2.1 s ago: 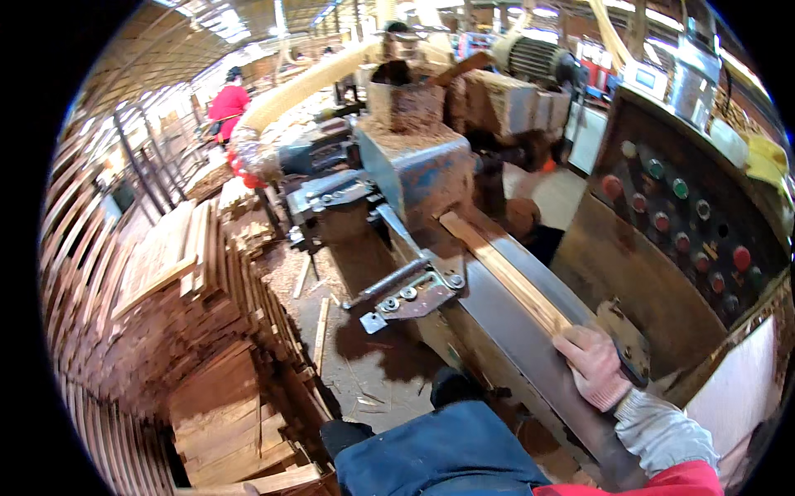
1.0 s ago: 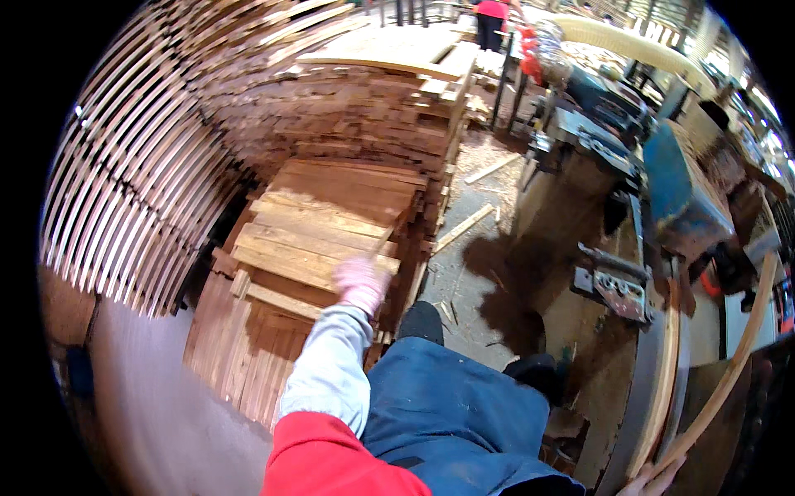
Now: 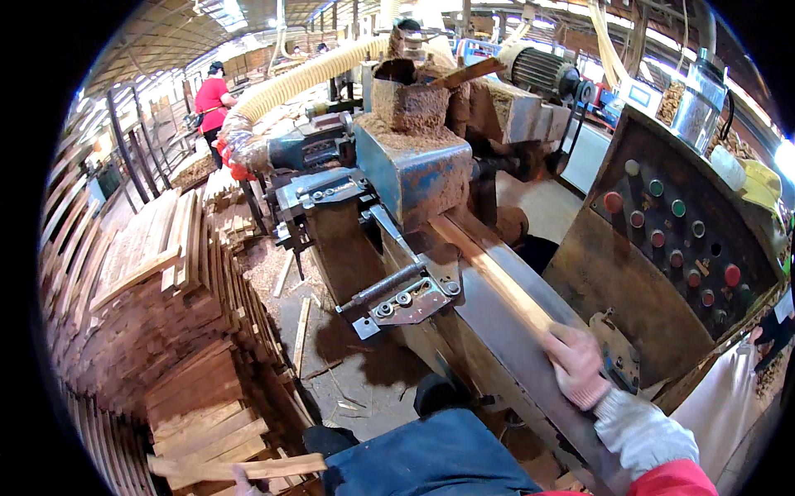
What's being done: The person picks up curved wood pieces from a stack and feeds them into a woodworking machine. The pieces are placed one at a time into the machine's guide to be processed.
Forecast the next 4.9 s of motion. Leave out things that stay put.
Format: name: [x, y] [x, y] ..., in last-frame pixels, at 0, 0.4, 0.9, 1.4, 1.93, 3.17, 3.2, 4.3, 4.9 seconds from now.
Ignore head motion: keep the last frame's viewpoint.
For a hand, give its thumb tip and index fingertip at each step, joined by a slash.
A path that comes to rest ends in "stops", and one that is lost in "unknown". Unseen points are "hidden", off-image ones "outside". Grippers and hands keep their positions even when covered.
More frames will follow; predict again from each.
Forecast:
curved wood piece: [497, 275] [482, 266] [482, 266] hidden hidden hidden hidden hidden hidden
curved wood piece: [236, 471] [380, 349] [546, 333] [482, 249] [455, 225] hidden hidden hidden hidden
curved wood piece: [236, 466] [379, 345] [567, 323] [491, 211] [533, 308] hidden hidden hidden hidden
curved wood piece: hidden hidden hidden hidden hidden [497, 180] [491, 178] [482, 246] [447, 222]
curved wood piece: hidden hidden hidden hidden hidden hidden hidden [277, 399] [548, 345]
curved wood piece: hidden hidden hidden hidden hidden hidden hidden [276, 394] [578, 341]
left hand: [233, 469]/[244, 464] [420, 367]/[414, 356] [295, 427]/[308, 431] [227, 453]/[228, 456] [219, 464]/[222, 459] [243, 463]/[254, 467] [236, 467]/[249, 473] [292, 410]/[291, 395] [349, 405]/[353, 397]
right hand: [556, 354]/[550, 337] [486, 419]/[479, 369] [594, 427]/[616, 385] [521, 310]/[537, 268] [580, 389]/[576, 373] [552, 332]/[571, 294] [541, 313]/[559, 274] [507, 321]/[504, 295] [606, 444]/[627, 405]

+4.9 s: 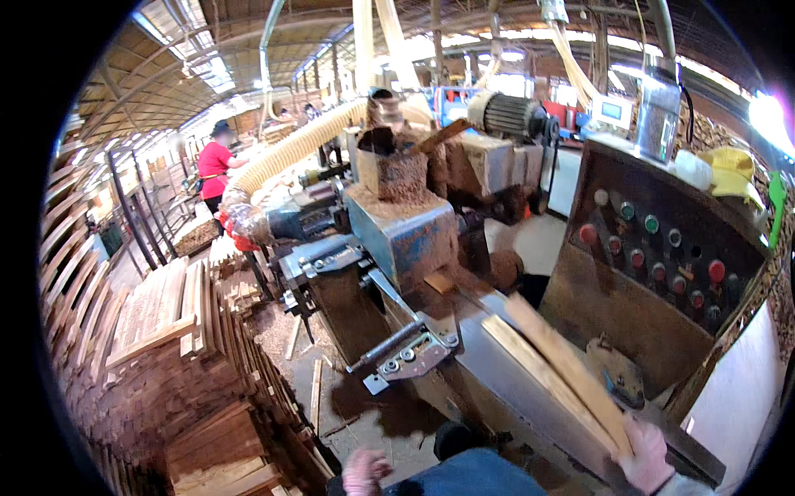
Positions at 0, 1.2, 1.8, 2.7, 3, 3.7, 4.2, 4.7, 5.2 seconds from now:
curved wood piece: [571, 370] [490, 323] [460, 301] hidden hidden hidden hidden hidden hidden
curved wood piece: hidden [318, 490] [505, 376] [473, 304] [473, 304] hidden hidden hidden hidden
curved wood piece: hidden hidden [509, 370] [480, 275] [554, 382] [449, 330] hidden hidden hidden
curved wood piece: hidden hidden [235, 483] [227, 487] [238, 488] [359, 387] [528, 360] [475, 305] hidden
curved wood piece: hidden hidden [233, 479] [224, 481] [234, 481] [341, 397] [551, 331] [476, 277] [491, 335]
left hand: [368, 454]/[372, 448] [255, 495]/[265, 493] [501, 419]/[497, 401] [225, 475]/[234, 484] [234, 483]/[241, 481] [454, 409]/[447, 398] [355, 453]/[357, 451] [229, 466]/[239, 470] [236, 483]/[240, 479]
right hand: [619, 457]/[631, 417] [552, 388]/[542, 374] [585, 451]/[587, 416] [557, 364]/[555, 333] [624, 442]/[625, 423] [504, 444]/[479, 403] [606, 431]/[616, 397] [540, 375]/[550, 343] [566, 401]/[557, 387]

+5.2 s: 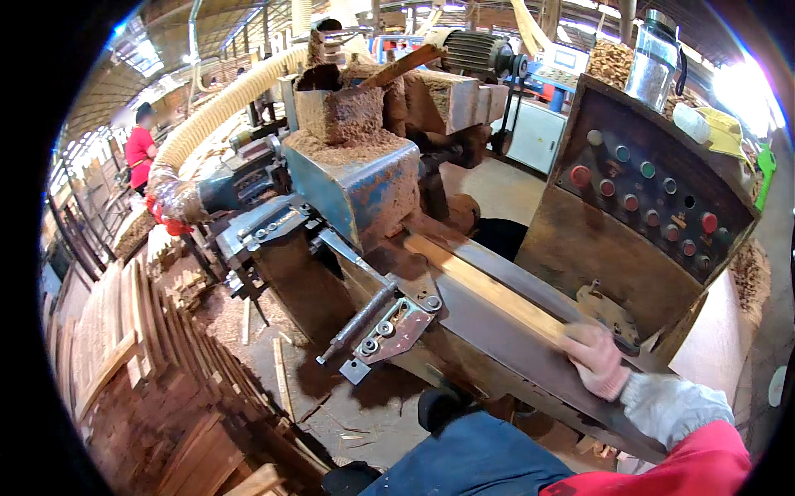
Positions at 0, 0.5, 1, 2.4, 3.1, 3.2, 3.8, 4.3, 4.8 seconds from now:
curved wood piece: [491, 291] [464, 262] [464, 262] hidden hidden hidden hidden hidden hidden
curved wood piece: [255, 484] [384, 381] [521, 314] hidden hidden hidden hidden hidden hidden
curved wood piece: [255, 480] [385, 376] [564, 268] [434, 264] hidden hidden hidden hidden hidden
curved wood piece: hidden hidden hidden [253, 451] [544, 329] [510, 296] [437, 243] hidden hidden
curved wood piece: hidden hidden hidden [241, 455] [572, 307] [565, 233] [534, 347] [464, 254] [440, 246]
curved wood piece: hidden hidden hidden hidden hidden hidden [211, 480] [260, 427] [546, 344]
curved wood piece: hidden hidden hidden hidden hidden hidden hidden [255, 442] [570, 344]
left hand: outside/[234, 494] [469, 407]/[450, 383] [372, 487]/[363, 477] [269, 458]/[271, 454] [249, 436]/[256, 442] [218, 456]/[227, 450] [214, 477]/[224, 469] [328, 454]/[323, 450] [472, 411]/[458, 395]
right hand: [573, 357]/[564, 343] [526, 425]/[514, 387] [606, 373]/[623, 332] [481, 331]/[464, 314] [624, 395]/[632, 357] [598, 348]/[610, 306] [611, 411]/[608, 383] [515, 310]/[511, 290] [622, 415]/[624, 375]

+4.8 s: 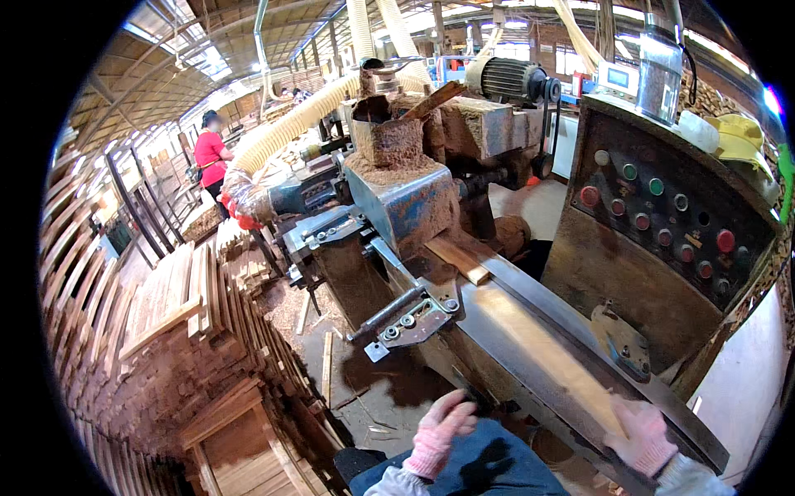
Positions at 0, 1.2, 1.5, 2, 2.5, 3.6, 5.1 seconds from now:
curved wood piece: [553, 360] [459, 254] hidden hidden hidden hidden hidden
curved wood piece: [556, 356] [547, 336] [478, 275] [424, 283] hidden hidden hidden
curved wood piece: [221, 419] [222, 428] [226, 422] [302, 374] [546, 340] hidden hidden
curved wood piece: [220, 414] [221, 424] [223, 417] [302, 369] [589, 304] [479, 308] hidden
curved wood piece: hidden [217, 404] [217, 404] [217, 404] [217, 404] [258, 453] [469, 295]
left hand: [466, 409]/[461, 395] [231, 422]/[244, 424] [236, 419]/[242, 417] [450, 407]/[443, 392] [266, 403]/[272, 405] [282, 467]/[283, 463] [433, 362]/[428, 360]
right hand: [613, 440]/[619, 398] [623, 417]/[622, 390] [549, 330]/[540, 304] [461, 428]/[444, 387] [641, 403]/[653, 369] [586, 374]/[581, 348] [502, 392]/[484, 338]

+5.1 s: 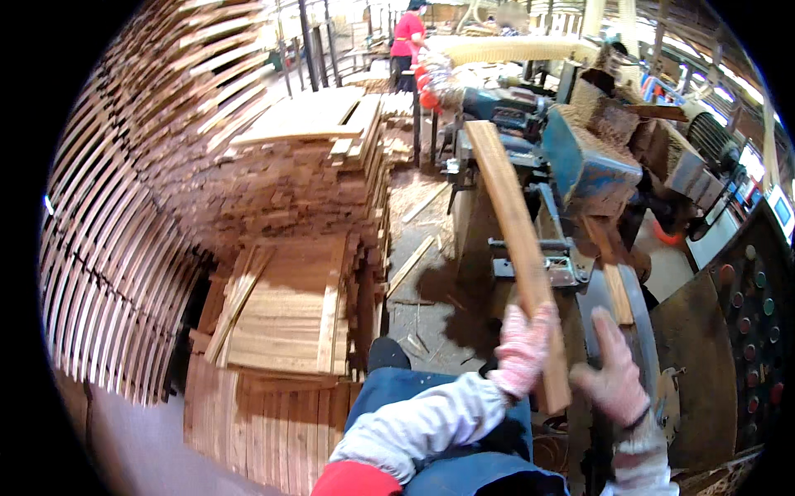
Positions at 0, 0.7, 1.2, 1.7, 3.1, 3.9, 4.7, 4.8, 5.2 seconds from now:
curved wood piece: [519, 257] [613, 304] [604, 252] hidden hidden hidden hidden hidden hidden
curved wood piece: [524, 254] [693, 280] [649, 276] [619, 291] hidden hidden hidden hidden hidden
curved wood piece: [236, 304] [236, 304] [242, 286] [278, 274] [620, 203] [617, 271] hidden hidden hidden
curved wood piece: [330, 304] [330, 304] [330, 304] [330, 304] [325, 321] [404, 263] [621, 317] [615, 304] [602, 256]
curved wood piece: hidden hidden hidden hidden hidden [418, 261] [691, 280] [687, 265] [628, 277]
left hand: [549, 306]/[539, 304] [291, 311]/[264, 301] [244, 337]/[227, 334] [306, 331]/[311, 333] [340, 349]/[322, 347] [445, 369]/[435, 336] [288, 360]/[287, 365] [278, 362]/[278, 370] [267, 358]/[274, 366]
right hand: [577, 372]/[599, 315] [653, 401]/[676, 382] [626, 380]/[648, 356] [631, 386]/[643, 365] [622, 331]/[640, 308] [602, 341]/[611, 313] [646, 401]/[677, 374] [650, 376]/[679, 352] [619, 390]/[644, 358]

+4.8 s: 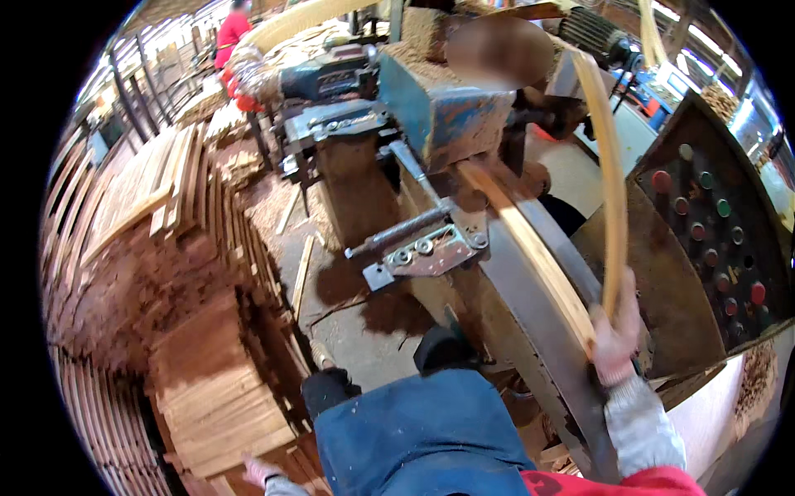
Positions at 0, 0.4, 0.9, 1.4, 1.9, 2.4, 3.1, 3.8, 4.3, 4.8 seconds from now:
curved wood piece: [534, 254] [498, 203] hidden hidden hidden hidden hidden hidden hidden hidden
curved wood piece: [611, 186] [540, 221] [514, 225] [491, 220] [491, 220] hidden hidden hidden hidden hidden
curved wood piece: hidden [240, 460] [241, 426] [446, 273] [551, 273] [501, 204] hidden hidden hidden hidden
curved wood piece: hidden [239, 452] [239, 421] [452, 262] [611, 233] [523, 195] [513, 207] [475, 169] hidden hidden
curved wood piece: hidden hidden hidden hidden hidden hidden [243, 395] [568, 312] [515, 216] [484, 175]
curved wood piece: hidden hidden hidden hidden hidden hidden [238, 395] [595, 296] [558, 120] [577, 316]
left hand: [241, 442]/[247, 446] [230, 443]/[241, 444] [240, 423]/[243, 417] [505, 341]/[502, 320] [279, 395]/[285, 399] [260, 362]/[268, 362] [253, 399]/[261, 391] [321, 358]/[328, 349] [289, 359]/[302, 355] [235, 397]/[253, 394]
right hand: [603, 317]/[629, 282] [574, 342]/[590, 301] [573, 307]/[567, 282] [550, 398]/[556, 353] [605, 358]/[634, 323] [556, 318]/[578, 276] [550, 284]/[550, 265] [611, 415]/[633, 383] [564, 272]/[589, 238] [612, 417]/[620, 395]

